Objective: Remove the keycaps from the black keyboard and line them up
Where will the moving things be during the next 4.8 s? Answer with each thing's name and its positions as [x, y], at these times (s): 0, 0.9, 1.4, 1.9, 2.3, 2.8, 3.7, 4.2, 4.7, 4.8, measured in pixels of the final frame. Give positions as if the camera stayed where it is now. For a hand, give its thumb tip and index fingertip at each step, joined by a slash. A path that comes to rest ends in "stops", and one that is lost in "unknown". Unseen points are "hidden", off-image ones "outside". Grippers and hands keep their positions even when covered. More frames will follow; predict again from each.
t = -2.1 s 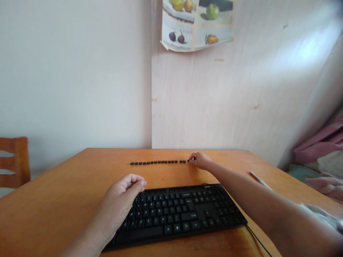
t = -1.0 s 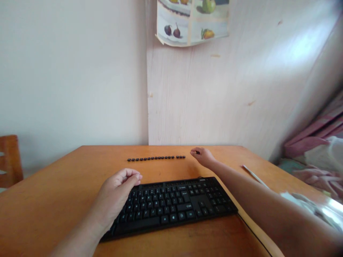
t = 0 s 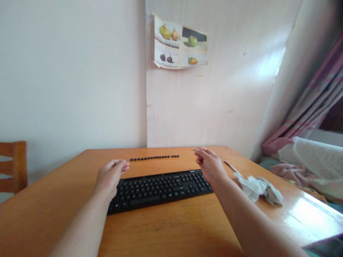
wire keycap puller with black handle: [204, 151] [209, 159] [213, 157] [210, 158] [208, 158] [203, 159] [163, 171] [128, 171] [123, 174] [123, 175]
left hand: [127, 161]/[126, 163] [114, 165]/[114, 168] [111, 162]/[121, 167] [110, 161]/[123, 166] [105, 165]/[120, 167] [102, 165]/[122, 168] stops
right hand: [196, 150]/[199, 151] [203, 155]/[206, 158] [208, 153]/[209, 158] [205, 153]/[206, 157] [202, 153]/[202, 158] [198, 155]/[199, 157] [156, 174]/[159, 174] [119, 173]/[125, 177] [115, 177]/[117, 180] [114, 178]/[116, 180]

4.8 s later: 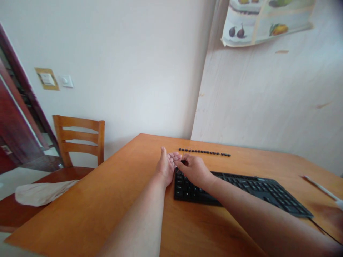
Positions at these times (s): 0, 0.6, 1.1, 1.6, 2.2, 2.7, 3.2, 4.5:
wire keycap puller with black handle: [184, 162] [182, 161] [184, 162] [184, 162] [189, 161] [183, 163] [182, 164] [196, 152]
left hand: [162, 148]/[177, 153] [163, 148]/[177, 153] [163, 148]/[178, 153] [165, 148]/[180, 154] [165, 148]/[181, 154] [166, 148]/[181, 154] [166, 148]/[181, 154] [186, 157]/[185, 155]
right hand: [178, 163]/[178, 165] [176, 162]/[176, 166] [177, 163]/[177, 167] [177, 165]/[176, 166] [182, 162]/[183, 167] [177, 164]/[176, 166] [175, 166]/[176, 167] [189, 149]/[188, 151]

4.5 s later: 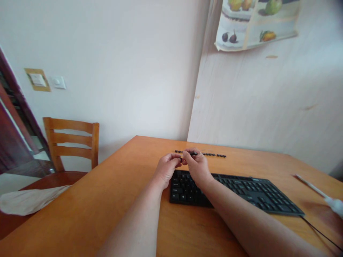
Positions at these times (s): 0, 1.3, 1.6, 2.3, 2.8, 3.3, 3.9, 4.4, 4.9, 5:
wire keycap puller with black handle: [192, 153] [190, 155] [181, 168] [184, 154] stops
black keycap: [181, 160] hidden hidden [173, 156] stops
left hand: [182, 159]/[181, 157] [168, 154]/[168, 156] [166, 155]/[166, 155] [174, 155]/[174, 157] stops
right hand: [184, 151]/[185, 153] [181, 152]/[179, 150] [177, 170]/[172, 170] [175, 157]/[175, 159] [179, 156]/[178, 154] stops

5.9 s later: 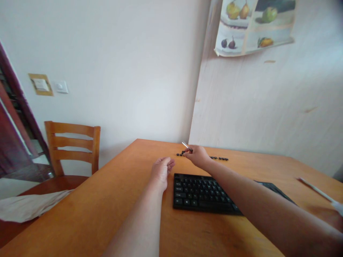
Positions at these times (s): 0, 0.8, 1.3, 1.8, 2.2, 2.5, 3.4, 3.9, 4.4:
wire keycap puller with black handle: [190, 151] [183, 153] [183, 153] [182, 153] [184, 150] [192, 147] [189, 168] [184, 170] [184, 168]
black keycap: [183, 153] [178, 155] stops
right hand: [185, 155]/[185, 154] [180, 158]/[180, 158] [179, 158]/[179, 159] [179, 158]/[180, 159] [180, 154]/[182, 155] [188, 146]/[185, 150] [184, 175]/[179, 176] [180, 177]/[182, 181] [178, 175]/[181, 179]

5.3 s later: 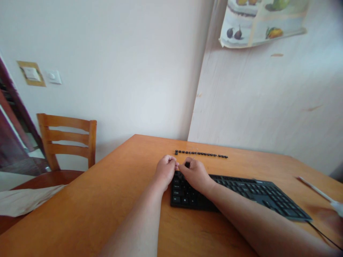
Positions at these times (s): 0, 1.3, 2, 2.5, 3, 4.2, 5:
wire keycap puller with black handle: [187, 165] [196, 155] [191, 163] [192, 154] [187, 151] stops
black keycap: hidden [183, 161] [182, 161] [184, 156] [181, 154] stops
left hand: [176, 160]/[177, 162] [185, 162]/[183, 159] [182, 161]/[180, 156] [170, 159]/[171, 158] stops
right hand: [179, 164]/[184, 171] [188, 152]/[190, 157] [184, 163]/[183, 160] [186, 157]/[186, 156] [183, 155]/[183, 154] stops

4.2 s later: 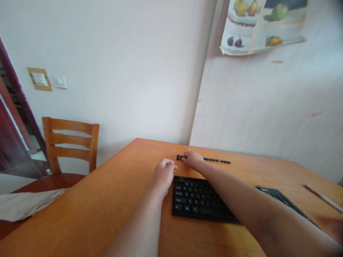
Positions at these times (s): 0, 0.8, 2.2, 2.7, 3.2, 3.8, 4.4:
wire keycap puller with black handle: [186, 156] [186, 156] [199, 164] [195, 170] stops
left hand: [174, 165]/[175, 164] [174, 165]/[175, 164] [176, 165]/[176, 166] [176, 167]/[177, 167] [177, 167]/[178, 168] [178, 167]/[178, 169] [180, 175]/[182, 174]
right hand: [183, 159]/[183, 159] [183, 159]/[183, 159] [189, 164]/[192, 171] [186, 169]/[192, 177] [184, 171]/[191, 179] [183, 173]/[189, 179] [189, 174]/[192, 179]

